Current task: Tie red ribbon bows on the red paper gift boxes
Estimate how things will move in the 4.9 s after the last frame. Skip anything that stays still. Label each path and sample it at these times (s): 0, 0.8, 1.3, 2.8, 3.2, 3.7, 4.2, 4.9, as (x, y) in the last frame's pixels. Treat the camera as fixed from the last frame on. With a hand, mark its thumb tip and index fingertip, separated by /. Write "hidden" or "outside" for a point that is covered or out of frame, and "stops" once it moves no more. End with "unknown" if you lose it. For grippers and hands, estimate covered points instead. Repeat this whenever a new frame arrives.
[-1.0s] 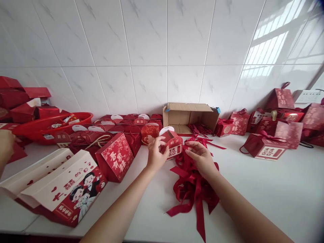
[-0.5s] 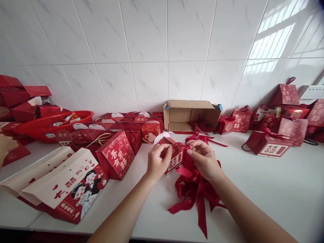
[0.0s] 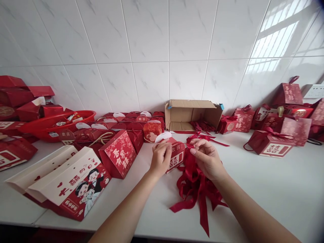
red satin ribbon strip: (189, 146) (185, 150) (185, 156) (186, 155) (183, 154) (181, 153) (178, 146) (176, 145)
left hand: (170, 147)/(175, 149) (172, 145)/(175, 156) (171, 145)/(170, 158) (172, 146)/(172, 158) (171, 145)/(173, 156) (171, 145)/(173, 156) (172, 147)/(176, 143) (172, 144)/(177, 138)
right hand: (192, 151)/(198, 148) (187, 154)/(192, 153) (189, 161)/(190, 156) (192, 158)/(191, 160) (190, 159)/(189, 162) (186, 158)/(184, 161) (185, 158)/(182, 161) (184, 145)/(183, 140)

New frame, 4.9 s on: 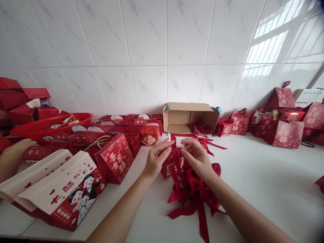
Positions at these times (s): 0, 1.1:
small red paper gift box with white label: (171, 163) (168, 157)
red satin ribbon strip: (175, 148) (203, 143)
left hand: (170, 148)/(175, 141) (160, 141)/(160, 142)
right hand: (183, 149)/(182, 144) (204, 104)/(202, 112)

